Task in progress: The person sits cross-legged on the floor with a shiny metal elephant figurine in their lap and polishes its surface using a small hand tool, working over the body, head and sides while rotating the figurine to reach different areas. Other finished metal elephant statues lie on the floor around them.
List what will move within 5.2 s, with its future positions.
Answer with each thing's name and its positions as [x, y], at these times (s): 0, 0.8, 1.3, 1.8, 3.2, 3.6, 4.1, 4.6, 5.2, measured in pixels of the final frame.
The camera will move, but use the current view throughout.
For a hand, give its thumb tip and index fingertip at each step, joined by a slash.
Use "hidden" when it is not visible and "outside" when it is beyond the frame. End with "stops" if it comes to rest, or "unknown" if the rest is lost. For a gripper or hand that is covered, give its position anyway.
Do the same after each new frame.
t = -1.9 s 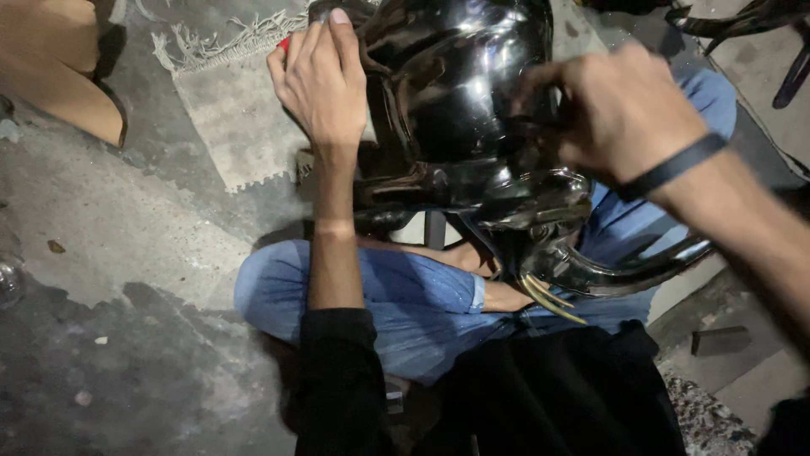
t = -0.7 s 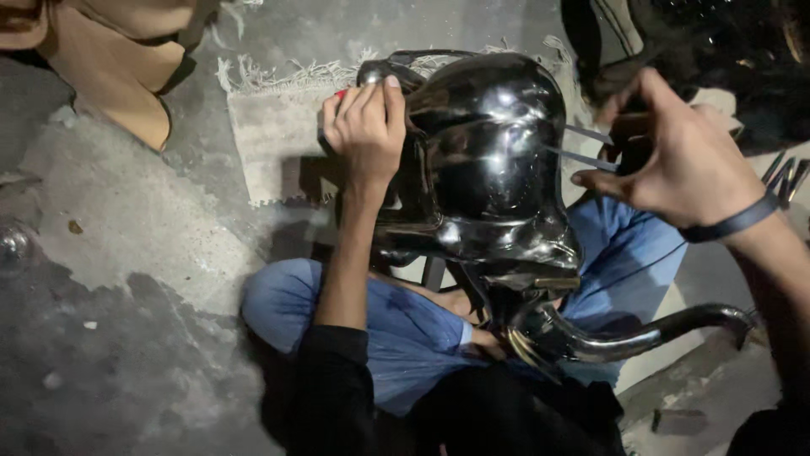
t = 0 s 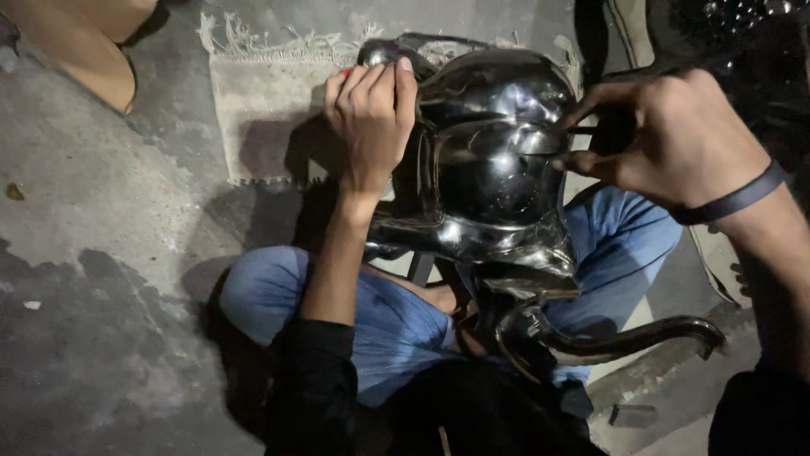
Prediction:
two-pronged metal divider tool: [576, 142] [567, 136] [563, 136] [548, 117] [543, 114] [545, 109] [556, 114] hidden hidden
right hand: [572, 164]/[581, 114] [570, 158]/[583, 95] [565, 156]/[576, 96] [560, 128]/[560, 94] [561, 136]/[560, 105] [558, 126]/[552, 109] [559, 142]/[580, 99] [614, 133]/[631, 109] [514, 159]/[534, 160]

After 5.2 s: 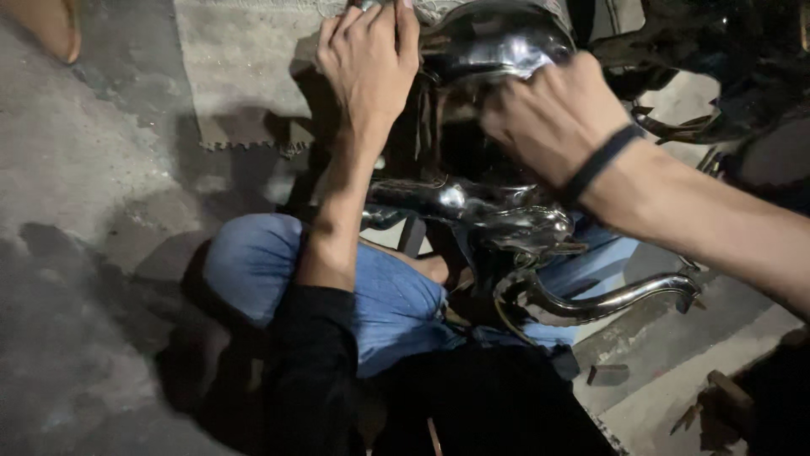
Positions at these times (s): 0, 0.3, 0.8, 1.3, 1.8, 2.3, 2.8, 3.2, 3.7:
shiny dark metal elephant figurine: [487, 162] [493, 157] [493, 157] [492, 155] [506, 157] [508, 162] [515, 162] [496, 153] [488, 151]
two-pronged metal divider tool: hidden hidden [554, 113] [602, 146] [650, 179] [648, 224] [623, 206] [619, 205] [645, 165]
left hand: [406, 5]/[399, 23] [406, 3]/[396, 27] [406, 8]/[400, 29] [406, 1]/[393, 14] [468, 103]/[450, 50] [596, 57]/[602, 12] [513, 107]/[530, 63] [493, 14]/outside [416, 4]/[395, 8]
right hand: [520, 110]/[539, 112] [566, 145]/[568, 109] [572, 143]/[579, 107] [510, 21]/[466, 48] [626, 186]/[660, 182] [635, 214]/[643, 217] [628, 203]/[628, 197] [623, 201]/[623, 198] [628, 181]/[652, 163]

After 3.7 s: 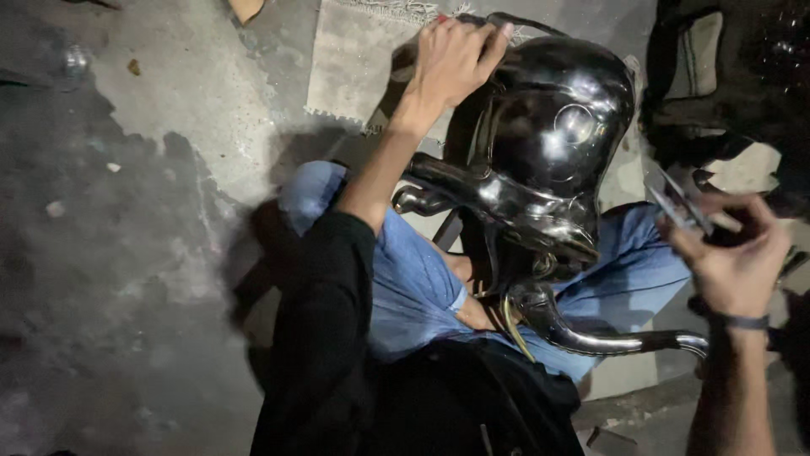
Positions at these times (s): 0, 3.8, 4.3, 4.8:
right hand: [665, 221]/[693, 209] [511, 150]/[524, 151] [512, 140]/[535, 143] [573, 128]/[590, 111]

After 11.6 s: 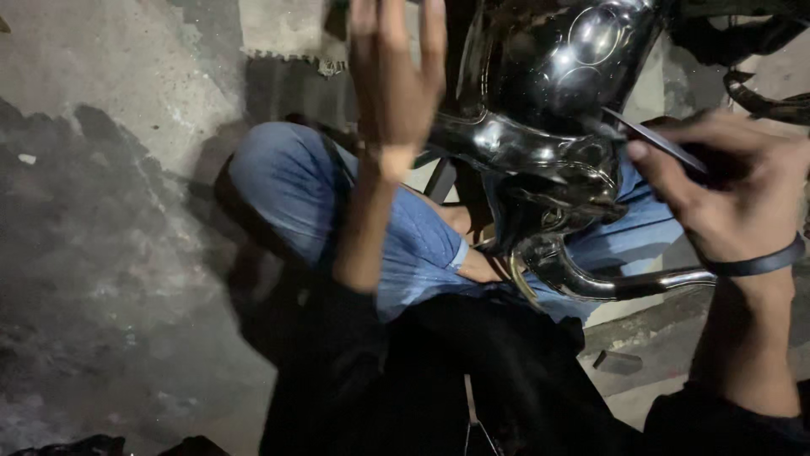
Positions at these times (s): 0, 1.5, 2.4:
shiny dark metal elephant figurine: [544, 108] [500, 152] [491, 142]
left hand: [442, 29]/outside [497, 148]/[415, 103] [495, 148]/[412, 102]
right hand: [624, 155]/[645, 133] [529, 121]/[536, 89] [517, 127]/[526, 102]

